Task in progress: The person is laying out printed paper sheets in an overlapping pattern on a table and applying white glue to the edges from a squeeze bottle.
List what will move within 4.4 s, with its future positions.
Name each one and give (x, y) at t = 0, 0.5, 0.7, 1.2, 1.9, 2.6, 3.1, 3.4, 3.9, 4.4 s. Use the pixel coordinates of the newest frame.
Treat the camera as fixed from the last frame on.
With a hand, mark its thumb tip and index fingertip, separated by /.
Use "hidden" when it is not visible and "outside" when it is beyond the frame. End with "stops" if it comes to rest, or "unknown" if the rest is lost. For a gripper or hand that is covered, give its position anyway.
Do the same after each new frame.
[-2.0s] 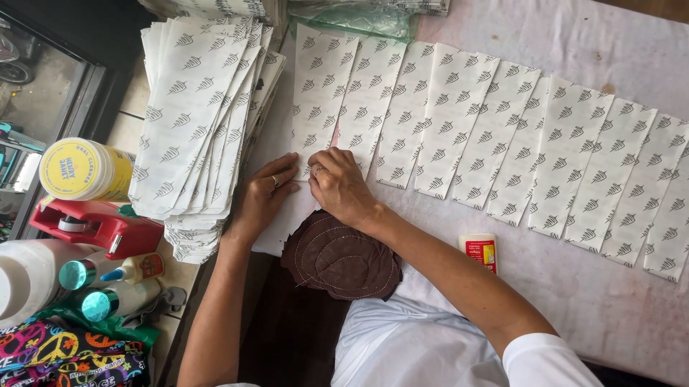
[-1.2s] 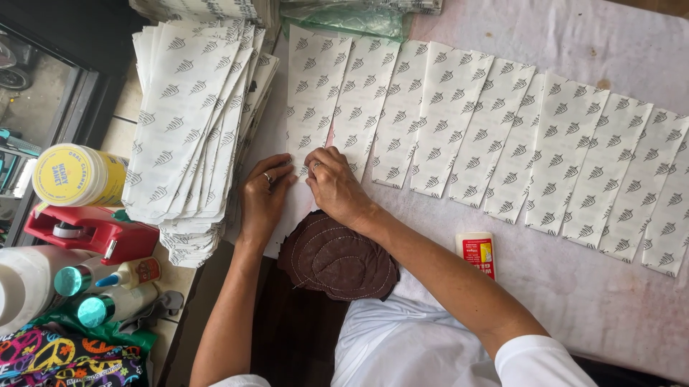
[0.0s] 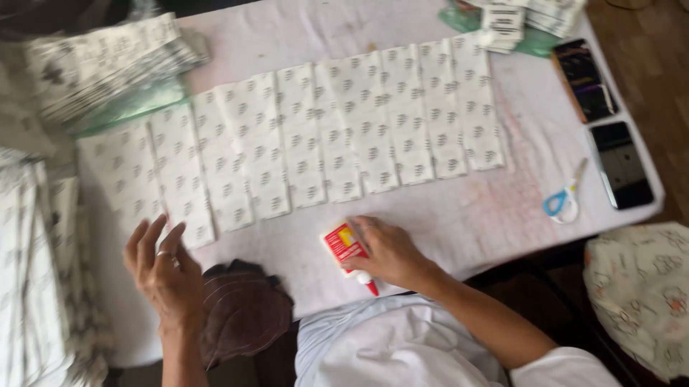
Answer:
white glue bottle with red label: (347, 248) (555, 186) (580, 173) (548, 160) (527, 162) (527, 162) (525, 161) (564, 163) (512, 164) (502, 164)
left hand: (175, 235)/(186, 226) (469, 155)/(471, 152) (477, 164)/(478, 157) (478, 179)/(479, 156) (479, 178)/(480, 154) (472, 159)/(478, 154) (468, 153)/(478, 154) (470, 153)/(478, 155) (442, 181)/(440, 165) (448, 185)/(442, 161)
right hand: (344, 268)/(354, 219) (530, 197)/(556, 179) (555, 178)/(597, 162) (528, 170)/(562, 159) (512, 172)/(542, 163) (512, 171)/(543, 161) (509, 170)/(541, 158) (546, 167)/(582, 155) (497, 175)/(526, 160) (486, 175)/(513, 161)

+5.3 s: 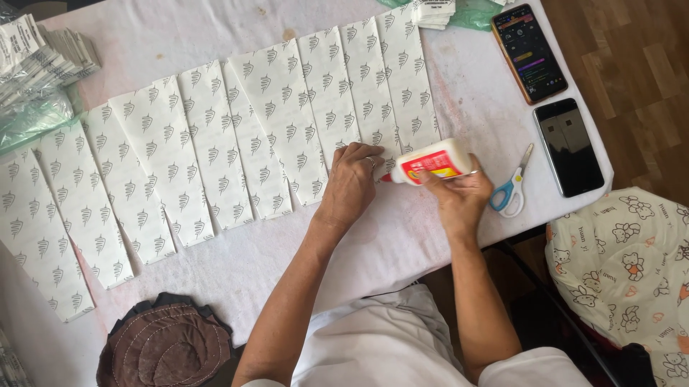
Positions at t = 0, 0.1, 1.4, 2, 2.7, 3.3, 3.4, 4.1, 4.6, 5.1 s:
white glue bottle with red label: (431, 164) (422, 166) (410, 167) (390, 171) (370, 172) (376, 168) (376, 169) (368, 178) (351, 179) (405, 174)
left hand: (374, 162)/(381, 163) (374, 162)/(381, 163) (351, 194)/(343, 173) (336, 175)/(342, 174) (310, 198)/(307, 188) (303, 199)/(305, 182) (305, 202)/(305, 182) (311, 209)/(305, 182) (298, 196)/(306, 182) (272, 187)/(289, 178)
right hand: (416, 176)/(443, 158) (412, 176)/(438, 159) (397, 179)/(420, 160) (378, 183)/(401, 162) (358, 186)/(378, 162) (367, 184)/(386, 160) (365, 183)/(385, 160) (359, 190)/(378, 168) (342, 192)/(361, 169) (392, 181)/(414, 159)

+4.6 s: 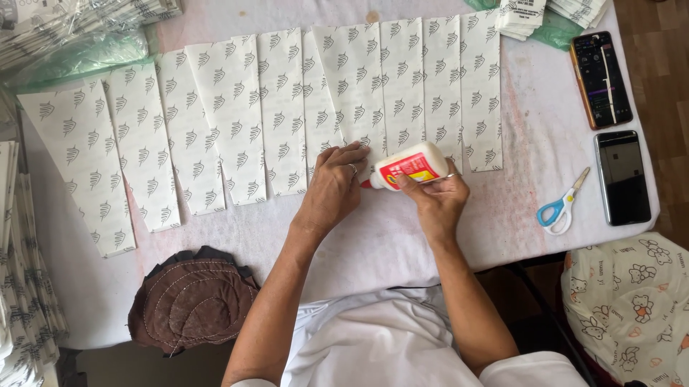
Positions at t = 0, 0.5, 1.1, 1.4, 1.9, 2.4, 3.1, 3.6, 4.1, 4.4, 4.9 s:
white glue bottle with red label: (410, 168) (466, 173) (431, 159) (397, 163) (352, 172) (374, 171) (447, 168) (421, 162) (345, 165) (312, 173) (345, 168)
left hand: (358, 174)/(368, 162) (339, 160)/(357, 154) (320, 175)/(321, 171) (328, 192)/(324, 179) (330, 199)/(324, 178) (322, 180)/(327, 175) (348, 173)/(358, 174) (331, 166)/(344, 167) (290, 196)/(287, 182) (288, 207)/(283, 183) (288, 194)/(286, 178)
right hand: (399, 179)/(423, 160) (451, 177)/(478, 159) (416, 166)/(442, 145) (387, 177)/(408, 155) (346, 185)/(365, 165) (360, 184)/(382, 164) (434, 172)/(463, 155) (409, 167)/(429, 151) (337, 179)/(357, 157) (303, 188)/(322, 167) (332, 183)/(351, 161)

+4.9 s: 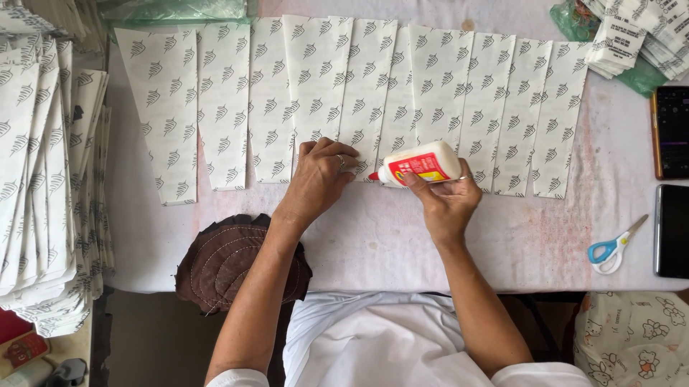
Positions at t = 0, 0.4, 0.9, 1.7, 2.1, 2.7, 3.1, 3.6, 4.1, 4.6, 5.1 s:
white glue bottle with red label: (420, 166) (389, 166) (515, 183) (482, 174) (511, 182) (481, 175) (454, 162) (359, 159) (370, 158) (339, 161) (347, 155)
left hand: (353, 180)/(356, 164) (347, 165)/(357, 166) (370, 161)/(379, 162) (421, 173)/(433, 177) (423, 172)/(433, 178) (421, 174)/(432, 177) (316, 152)/(320, 154) (312, 191)/(306, 175) (313, 183)/(312, 165) (300, 164)/(310, 169) (264, 170)/(263, 168)
right hand: (404, 178)/(427, 160) (378, 178)/(402, 161) (501, 183)/(532, 174) (477, 175)/(495, 170) (499, 181)/(519, 175) (469, 176)/(491, 169) (441, 171)/(467, 155) (346, 175)/(369, 153) (355, 173)/(375, 151) (330, 175)/(350, 155) (334, 170)/(355, 147)

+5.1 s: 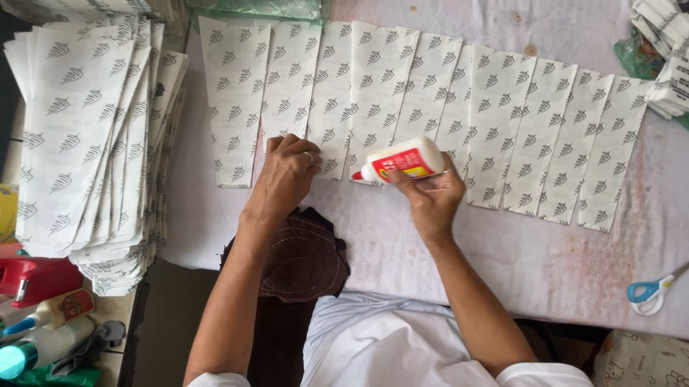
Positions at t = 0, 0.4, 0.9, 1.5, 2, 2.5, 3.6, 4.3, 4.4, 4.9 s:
white glue bottle with red label: (404, 161) (348, 157) (378, 158) (389, 160) (313, 154) (330, 152) (274, 151) (256, 158) (270, 158) (238, 161)
left hand: (318, 166)/(318, 164) (316, 191)/(316, 167) (319, 177)/(318, 164) (293, 160)/(303, 161) (272, 188)/(267, 166) (277, 182)/(271, 162) (226, 175)/(223, 159) (225, 191)/(223, 157) (226, 189)/(224, 157) (218, 189)/(225, 159)
right hand: (389, 174)/(412, 155) (338, 172)/(358, 155) (362, 172)/(383, 154) (375, 172)/(395, 154) (297, 172)/(316, 152) (313, 169)/(331, 152) (259, 171)/(275, 148) (238, 176)/(253, 156) (251, 176)/(268, 157) (225, 178)/(241, 158)

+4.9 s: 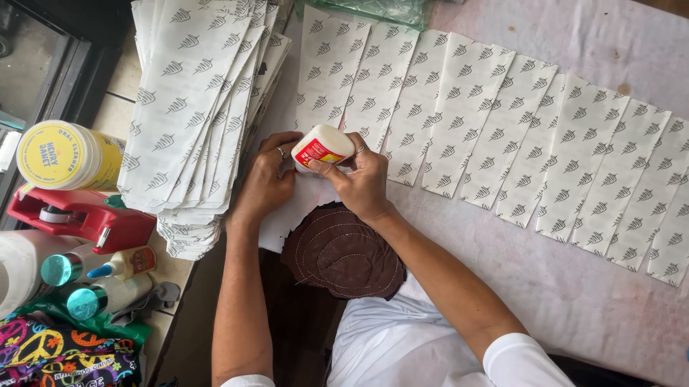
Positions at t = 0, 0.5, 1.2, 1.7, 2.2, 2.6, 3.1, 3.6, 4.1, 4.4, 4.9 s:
white glue bottle with red label: (322, 149) (422, 164) (373, 229) stops
left hand: (293, 173)/(307, 145) (289, 172)/(311, 146) (541, 177)/(542, 177) outside/(672, 273) (657, 273)/(669, 270) (678, 275)/(665, 271) (642, 260)/(642, 258) (654, 264)/(656, 257) (650, 260)/(661, 256) (653, 262)/(672, 259) (625, 260)/(623, 257)
right hand: (313, 164)/(332, 147) (425, 169)/(445, 151) (454, 256)/(463, 233) outside outside outside outside (685, 274)/outside (686, 272)/outside outside (659, 272)/(661, 271)

